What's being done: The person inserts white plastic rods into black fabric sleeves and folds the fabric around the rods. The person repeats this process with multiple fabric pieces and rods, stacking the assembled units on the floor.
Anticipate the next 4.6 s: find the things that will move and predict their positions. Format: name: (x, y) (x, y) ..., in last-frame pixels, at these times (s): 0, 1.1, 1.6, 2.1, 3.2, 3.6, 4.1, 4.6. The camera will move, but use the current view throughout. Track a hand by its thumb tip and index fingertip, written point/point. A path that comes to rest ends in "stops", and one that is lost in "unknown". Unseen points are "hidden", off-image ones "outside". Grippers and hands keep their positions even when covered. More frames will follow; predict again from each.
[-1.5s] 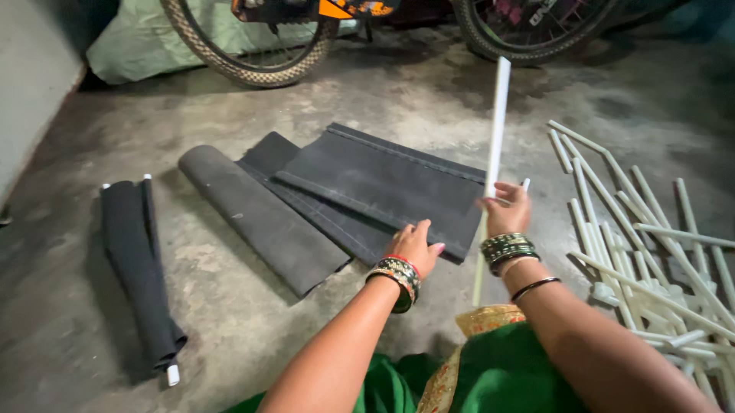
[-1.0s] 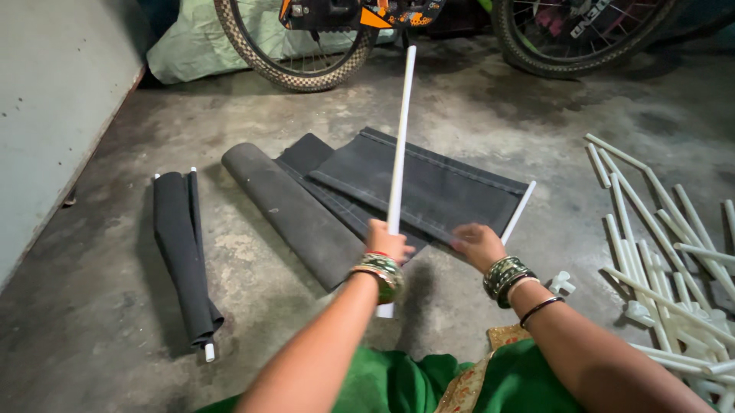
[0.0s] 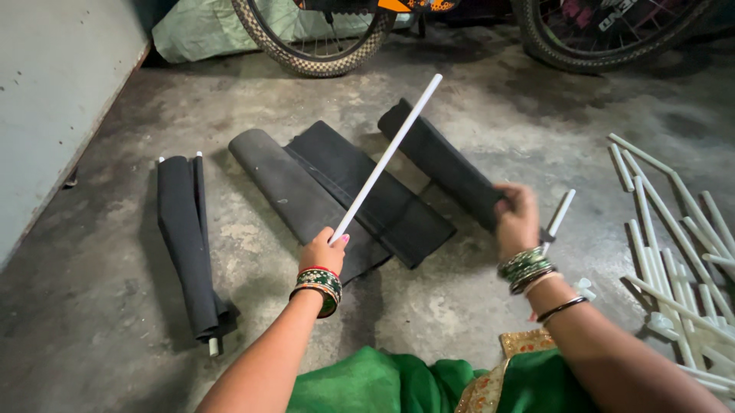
black fabric sleeve: (454, 170) (518, 193) (530, 166) (484, 191) (466, 196) (465, 175) (464, 150) (460, 153)
long white plastic rod: (370, 184) (377, 203) (386, 200) (428, 195) (395, 228) (367, 216) (343, 244) (338, 246)
left hand: (346, 235)/(336, 243) (352, 242)/(340, 249) (359, 244)/(350, 252) (395, 259)/(394, 258) (359, 262)/(359, 263) (326, 252)/(326, 247) (274, 281)/(283, 279) (275, 282)/(284, 282)
right hand: (498, 204)/(498, 187) (512, 247)/(521, 246) (495, 218)/(497, 221) (465, 219)/(453, 227) (486, 256)/(495, 260) (488, 225)/(487, 223) (489, 190)/(489, 192) (477, 189)/(478, 189)

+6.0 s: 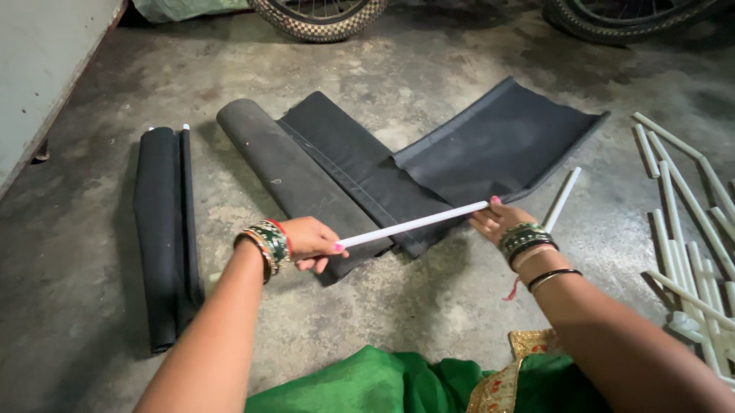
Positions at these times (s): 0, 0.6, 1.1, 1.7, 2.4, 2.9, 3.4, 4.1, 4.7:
black fabric sleeve: (496, 146) (506, 150) (459, 148) (438, 169) (451, 170) (570, 105) (626, 120) (617, 118) (462, 165)
long white plastic rod: (431, 219) (467, 211) (459, 203) (475, 197) (488, 193) (577, 83) (640, 95) (625, 91) (420, 99)
left hand: (337, 247)/(340, 259) (387, 251)/(385, 257) (399, 251)/(396, 249) (397, 241)/(390, 241) (402, 220)/(396, 216) (406, 165)/(410, 182) (432, 169)/(426, 190) (443, 176)/(437, 195) (346, 177)/(348, 198)
right hand: (494, 202)/(486, 202) (483, 205)/(474, 205) (448, 210)/(447, 212) (435, 222)/(429, 229) (450, 204)/(445, 212) (516, 207)/(498, 213) (523, 197)/(480, 199) (568, 198)/(505, 191) (522, 202)/(514, 211)

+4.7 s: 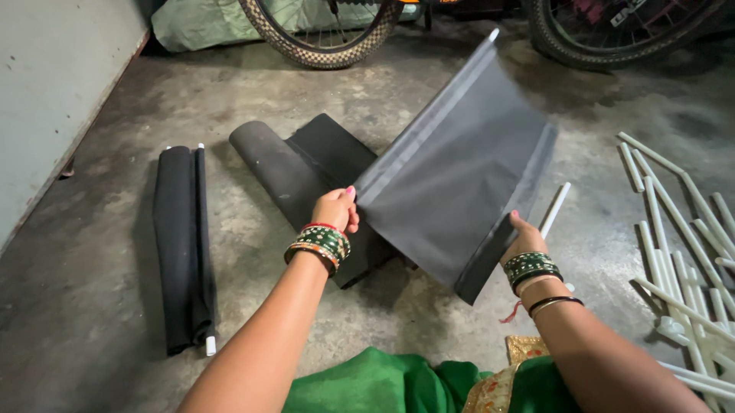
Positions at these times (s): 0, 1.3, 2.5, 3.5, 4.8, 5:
black fabric sleeve: (459, 178) (414, 202) (422, 209) stops
long white plastic rod: (419, 117) (378, 170) stops
long white plastic rod: hidden hidden hidden (655, 223) (367, 253) (360, 257)
left hand: (352, 186)/(354, 205) (463, 240)/(447, 221) outside/(710, 272) (617, 209)/(610, 228) (263, 289)/(276, 277) (264, 289)/(278, 276)
right hand: (515, 212)/(508, 220) (549, 221)/(545, 218) outside (624, 231)/(610, 242) (502, 211)/(488, 218) (506, 218)/(495, 224)

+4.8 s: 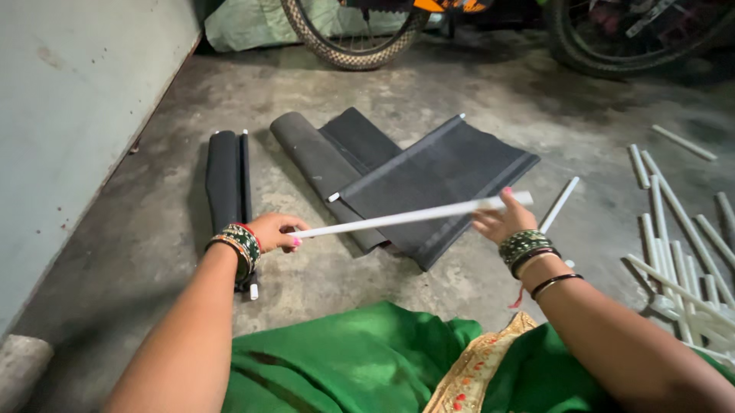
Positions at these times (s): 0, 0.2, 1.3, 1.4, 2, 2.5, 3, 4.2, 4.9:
black fabric sleeve: (436, 187) (436, 187) (440, 176) (439, 175) (439, 173) (442, 169) (442, 167) (442, 161) (438, 167)
long white plastic rod: (385, 221) (378, 225) (285, 238) (282, 243) (284, 228) (266, 230) (268, 235) (270, 238) (276, 243)
left hand: (297, 244)/(308, 236) (298, 243)/(310, 234) (278, 244)/(287, 241) (277, 249)/(285, 246) (283, 232)/(290, 228) (269, 234)/(279, 231) (260, 238)/(272, 235) (264, 242)/(273, 247) (283, 244)/(291, 252)
right hand: (506, 191)/(494, 199) (510, 199)/(501, 205) (434, 254)/(444, 236) (440, 251)/(451, 235) (447, 226)/(447, 229) (446, 222)/(449, 224) (449, 218)/(451, 221) (445, 209)/(443, 213) (440, 215)/(439, 221)

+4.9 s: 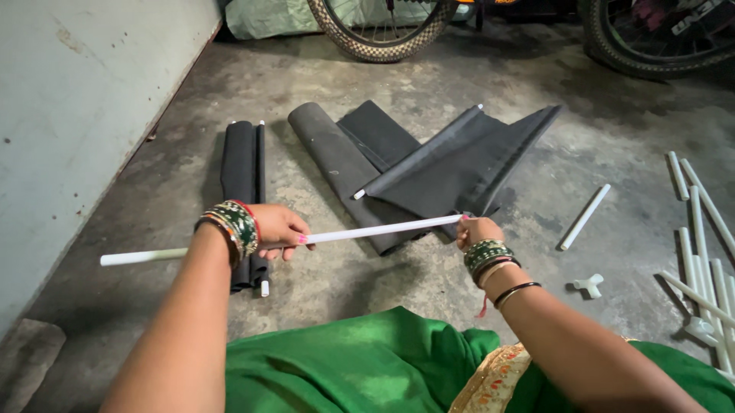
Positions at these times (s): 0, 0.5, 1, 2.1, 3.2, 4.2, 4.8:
black fabric sleeve: (465, 164) (478, 159) (493, 166) (501, 164) (495, 167) (477, 175) (472, 182)
long white plastic rod: (293, 240) (339, 234) (375, 252) (413, 265) (490, 258) (503, 186) (502, 188)
left hand: (300, 241)/(308, 250) (347, 233)/(348, 241) (386, 249)/(394, 252) (420, 264)/(431, 253) (473, 294)/(472, 294) (449, 245)/(446, 244) (443, 235)/(439, 230)
right hand: (464, 215)/(463, 221) (493, 208)/(496, 212) (531, 215)/(540, 218) (550, 207)/(553, 201) (536, 211)/(531, 201) (476, 212)/(475, 210) (459, 222)/(458, 220)

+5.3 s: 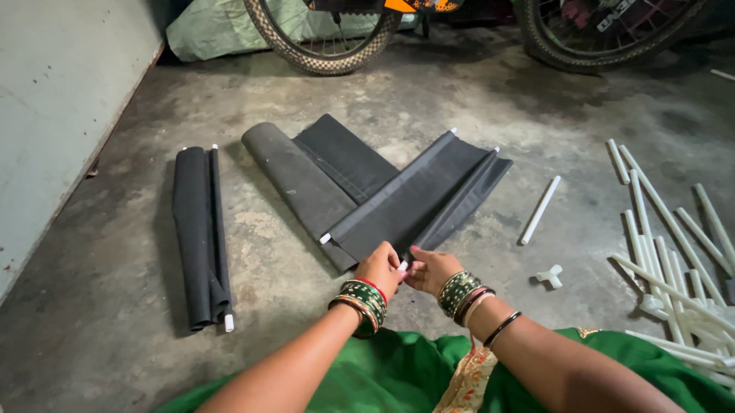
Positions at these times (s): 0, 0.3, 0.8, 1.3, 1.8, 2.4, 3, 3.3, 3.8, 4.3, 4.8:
black fabric sleeve: (419, 201) (418, 204) (429, 197) (430, 198) (426, 193) (386, 180) (232, 199) (192, 225) (166, 231) (182, 227) (182, 227)
long white plastic rod: (390, 185) (390, 185) (394, 175) (398, 180) (403, 182) (360, 183) (166, 191) (143, 217) (116, 230) (140, 239) (140, 239)
long white plastic rod: (450, 204) (448, 207) (474, 191) (469, 194) (441, 187) (399, 156) (251, 158) (198, 188) (169, 211) (174, 224) (174, 224)
left hand: (403, 271)/(394, 265) (400, 272)/(394, 264) (344, 256)/(339, 238) (361, 249)/(343, 229) (375, 232)/(367, 247) (359, 219)/(358, 234) (190, 241)/(187, 254) (153, 260)/(152, 267) (141, 274)/(145, 280) (178, 271)/(162, 260) (341, 244)/(336, 219)
right hand: (414, 248)/(415, 255) (409, 260)/(412, 264) (452, 243)/(462, 245) (444, 241)/(460, 246) (426, 252)/(441, 253) (402, 243)/(417, 234) (270, 226)/(291, 205) (215, 243)/(239, 225) (198, 256)/(216, 236) (234, 263)/(247, 247) (362, 229)/(372, 215)

